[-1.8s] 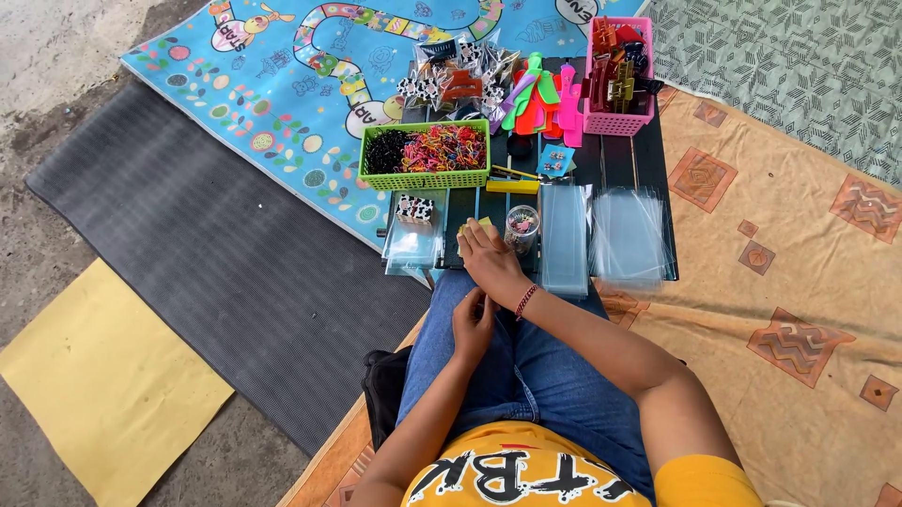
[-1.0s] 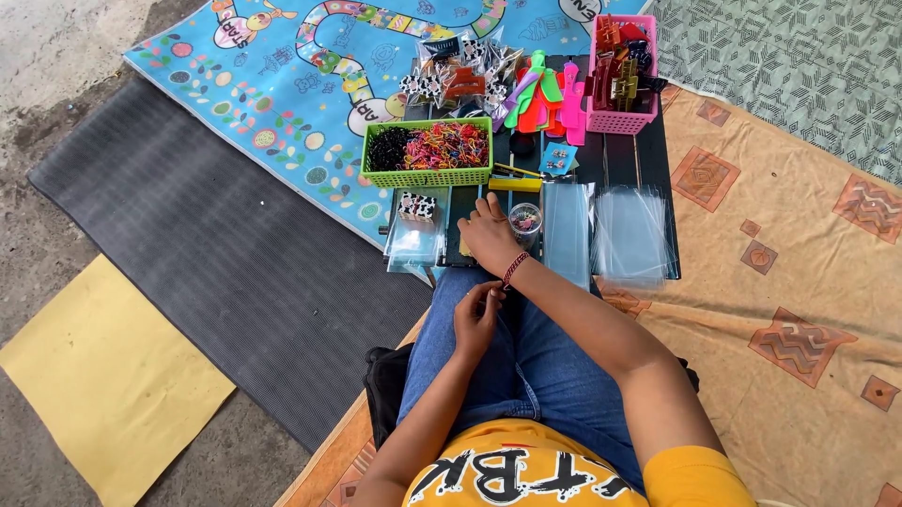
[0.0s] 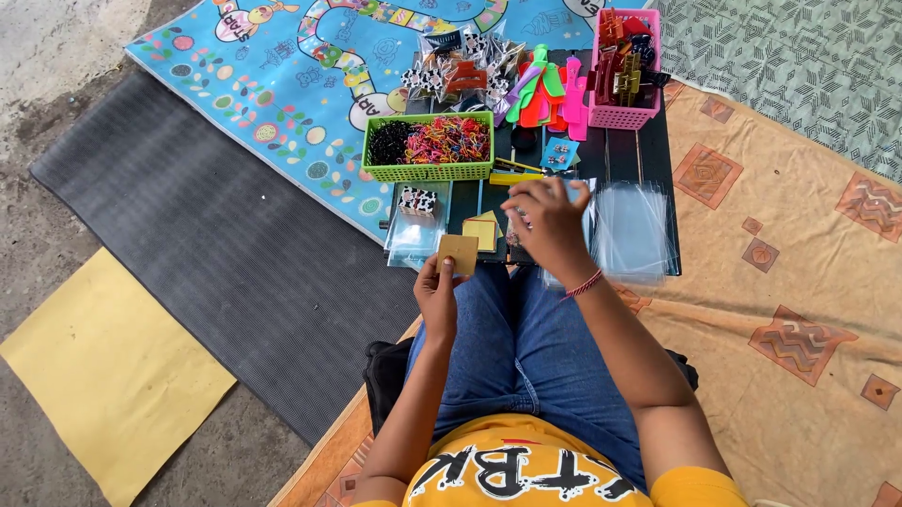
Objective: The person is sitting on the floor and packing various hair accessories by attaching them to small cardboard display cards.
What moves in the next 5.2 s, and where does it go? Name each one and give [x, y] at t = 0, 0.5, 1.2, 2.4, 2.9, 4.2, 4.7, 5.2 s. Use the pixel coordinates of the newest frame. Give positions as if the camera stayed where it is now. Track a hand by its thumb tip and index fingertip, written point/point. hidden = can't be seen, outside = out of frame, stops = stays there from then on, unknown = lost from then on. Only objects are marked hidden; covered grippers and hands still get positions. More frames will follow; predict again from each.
small tan cardboard display card: [457, 255] [482, 273] [483, 273] [484, 268] [501, 239] [521, 247] [519, 248] [514, 253]
tiny pale purple hair clip: hidden hidden hidden [521, 209] hidden [528, 253] [546, 246] [539, 252]
left hand: [445, 260]/[450, 249] [471, 274]/[476, 264] [471, 274]/[475, 265] [473, 276]/[480, 260] [499, 255]/[504, 240] [523, 257]/[532, 249] [520, 255]/[498, 217] [521, 257]/[522, 243]
right hand: [510, 210]/[507, 208] [518, 210]/[518, 210] [516, 211]/[518, 210] [523, 207]/[526, 209] [504, 247]/[505, 248] [528, 255]/[527, 244] [545, 249]/[548, 241] [537, 256]/[542, 246]

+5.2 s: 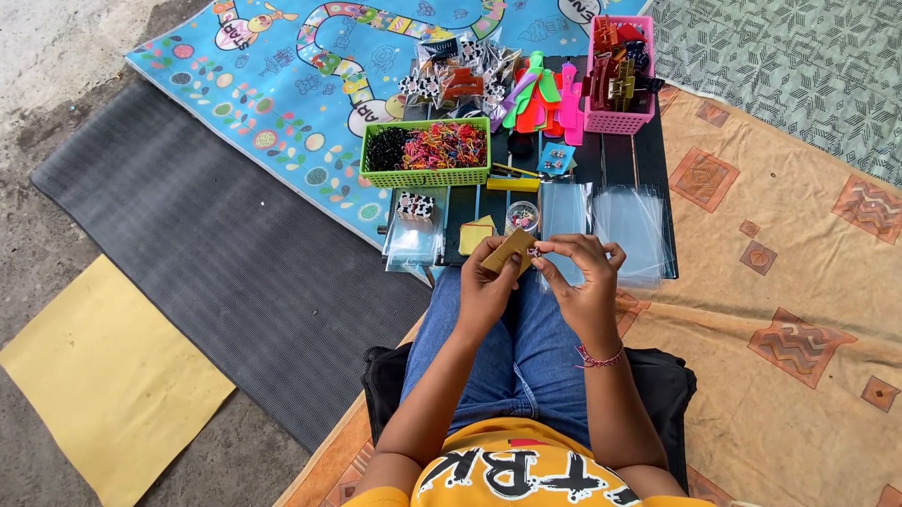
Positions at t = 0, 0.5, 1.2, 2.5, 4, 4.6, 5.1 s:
small tan cardboard display card: [509, 253] [518, 261] [524, 264] [525, 260] [507, 299] [505, 299] [498, 293]
tiny pale purple hair clip: [533, 252] [539, 256] [545, 258] [544, 260] [514, 297] [513, 296] [505, 290]
left hand: [516, 258]/[517, 243] [528, 259]/[524, 253] [530, 262]/[529, 256] [529, 260]/[528, 254] [502, 298]/[508, 297] [501, 297]/[507, 297] [493, 298]/[501, 290]
right hand: [531, 256]/[536, 246] [538, 260]/[542, 247] [541, 264]/[548, 252] [546, 258]/[547, 256] [526, 203]/[524, 197] [534, 206]/[526, 201] [509, 221]/[502, 209]

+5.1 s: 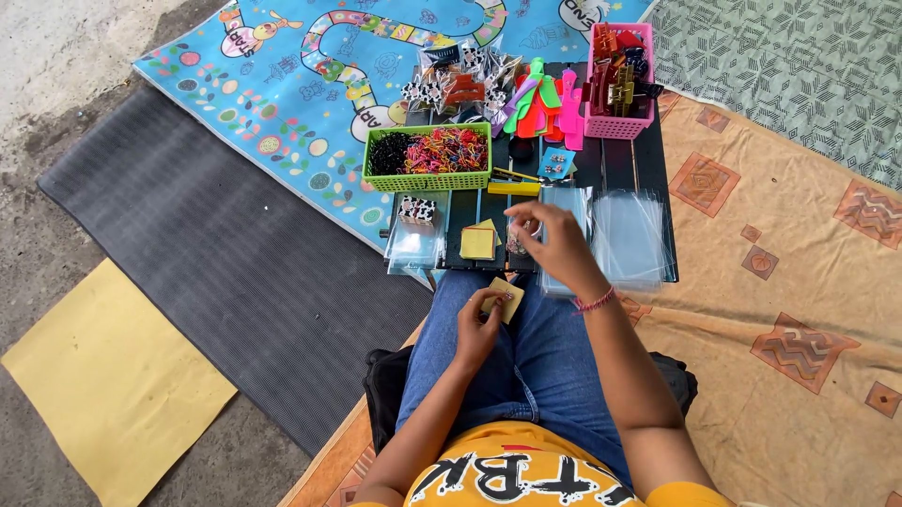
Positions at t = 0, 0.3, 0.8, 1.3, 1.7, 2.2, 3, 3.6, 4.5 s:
small tan cardboard display card: [502, 299] [491, 286] [506, 260] [520, 256] [523, 255] [522, 266] [539, 261] stops
tiny pink hair clip: [510, 215] [496, 275] [504, 270] [521, 269] [526, 269] [538, 262] [545, 256] stops
left hand: [497, 303]/[505, 295] [486, 291]/[493, 287] [503, 275]/[510, 271] [517, 273]/[523, 270] [520, 274]/[527, 263] [520, 273]/[501, 233] [536, 277]/[531, 251] [539, 279]/[541, 253] [529, 277]/[530, 250]
right hand: [514, 227]/[506, 215] [496, 276]/[492, 272] [505, 273]/[506, 269] [522, 271]/[524, 265] [526, 272]/[527, 259] [535, 266]/[539, 252] [542, 259]/[545, 253] [546, 257]/[548, 256] [539, 254]/[537, 246]

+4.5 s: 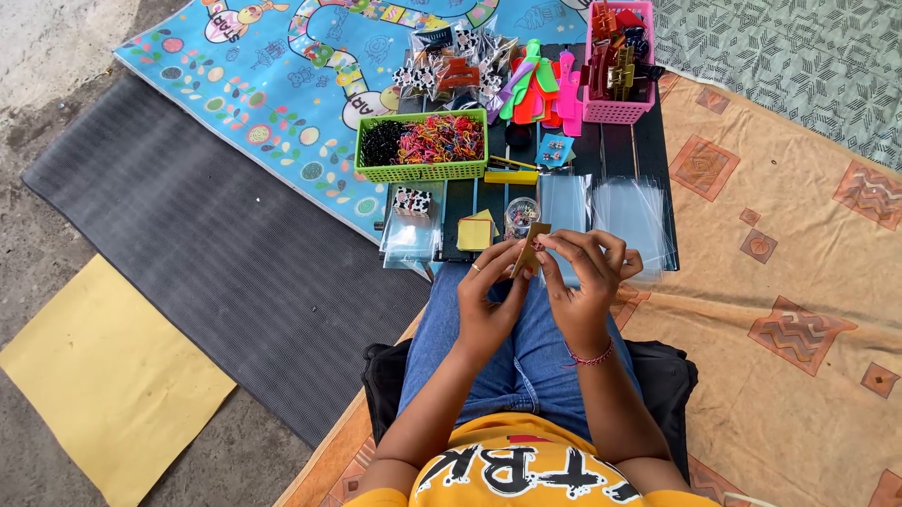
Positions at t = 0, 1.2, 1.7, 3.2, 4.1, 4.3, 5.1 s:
small tan cardboard display card: [531, 249] [536, 250] [535, 255] [531, 258] [542, 256] [539, 253] [468, 240]
tiny pink hair clip: [538, 244] [542, 248] [546, 250] [546, 255] [551, 252] [548, 250] [468, 233]
left hand: [525, 268]/[526, 239] [528, 269]/[534, 245] [526, 269]/[536, 248] [545, 271]/[539, 258] [549, 277]/[543, 246] [543, 274]/[539, 241] [463, 256]/[459, 239]
right hand: [536, 244]/[534, 235] [538, 248]/[542, 241] [540, 250]/[543, 242] [545, 254]/[545, 246] [546, 249]/[549, 237] [538, 253]/[547, 239] [529, 205]/[530, 208]

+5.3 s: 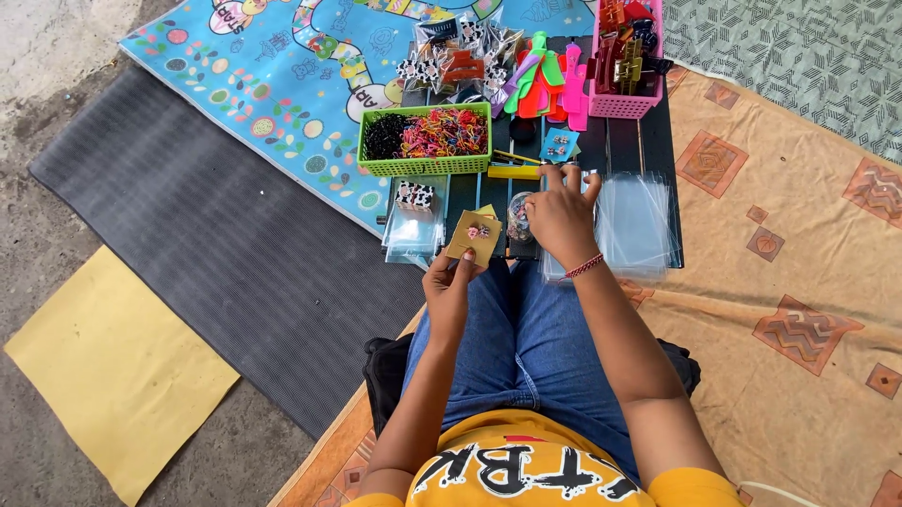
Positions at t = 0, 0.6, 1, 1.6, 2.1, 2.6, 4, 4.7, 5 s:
small tan cardboard display card: [474, 238] [473, 236] [473, 239] [476, 241] [496, 248] [486, 249] [505, 235] [513, 240] [514, 244]
tiny pale purple hair clip: [483, 231] [482, 229] [483, 233] [485, 236] [505, 248] [490, 249] [516, 230] [524, 235] [526, 243]
tiny pink hair clip: [474, 232] [471, 230] [472, 232] [475, 235] [494, 245] [479, 245] [506, 225] [514, 234] [516, 243]
tiny pale yellow hair clip: hidden hidden hidden [517, 202] [509, 225] [511, 229] [516, 256] [520, 262] [521, 265]
left hand: [468, 255]/[462, 238] [466, 254]/[460, 237] [467, 255]/[461, 236] [467, 253]/[465, 237] [481, 252]/[488, 229] [471, 253]/[483, 224] [493, 251]/[493, 232] [503, 255]/[499, 243] [504, 257]/[498, 251]
right hand: [530, 200]/[530, 203] [527, 208]/[527, 210] [517, 217]/[521, 217] [522, 200]/[523, 201] [509, 225]/[509, 224] [512, 229]/[512, 226] [514, 261]/[519, 250] [519, 264]/[522, 256] [519, 268]/[521, 261]

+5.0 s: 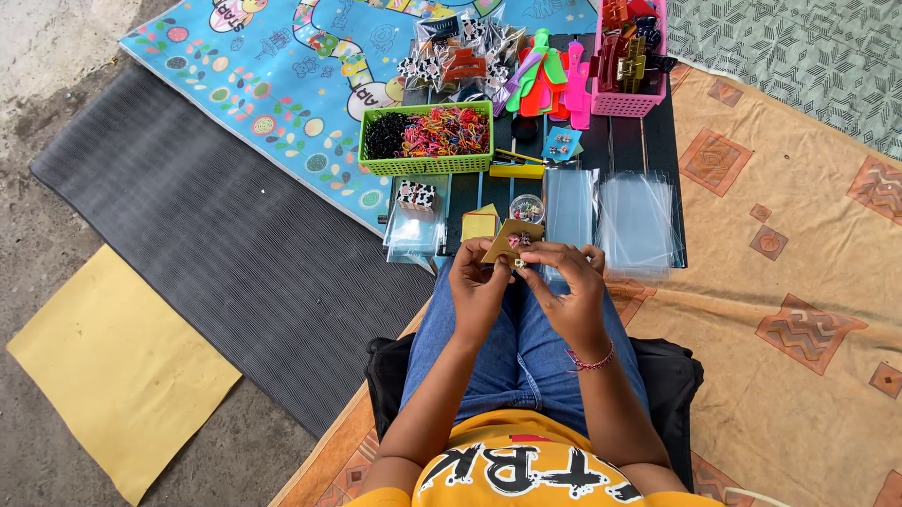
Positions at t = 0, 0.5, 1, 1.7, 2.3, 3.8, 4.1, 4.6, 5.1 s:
small tan cardboard display card: [513, 242] [525, 244] [525, 244] [535, 246] [529, 243] [470, 233] [472, 233] [473, 235] [508, 250]
tiny pale purple hair clip: [524, 241] [537, 241] [538, 240] [547, 247] [543, 242] [479, 226] [479, 226] [482, 230] [518, 248]
tiny pink hair clip: [514, 241] [528, 241] [528, 240] [539, 246] [533, 241] [469, 226] [469, 226] [472, 232] [508, 249]
tiny pale yellow hair clip: [519, 263] [527, 262] [532, 264] [535, 260] [531, 257] [470, 241] [470, 244] [473, 246] [503, 262]
left hand: [502, 255]/[497, 249] [521, 262]/[511, 254] [517, 257]/[508, 249] [529, 263]/[521, 261] [521, 259]/[513, 253] [460, 249]/[459, 244] [460, 249]/[458, 245] [460, 248]/[462, 244] [491, 257]/[493, 258]
right hand: [517, 266]/[519, 259] [523, 267]/[529, 255] [531, 264]/[535, 257] [533, 261]/[535, 260] [525, 260]/[533, 250] [525, 205]/[523, 204] [520, 198]/[520, 196] [526, 200]/[526, 198] [516, 244]/[514, 234]

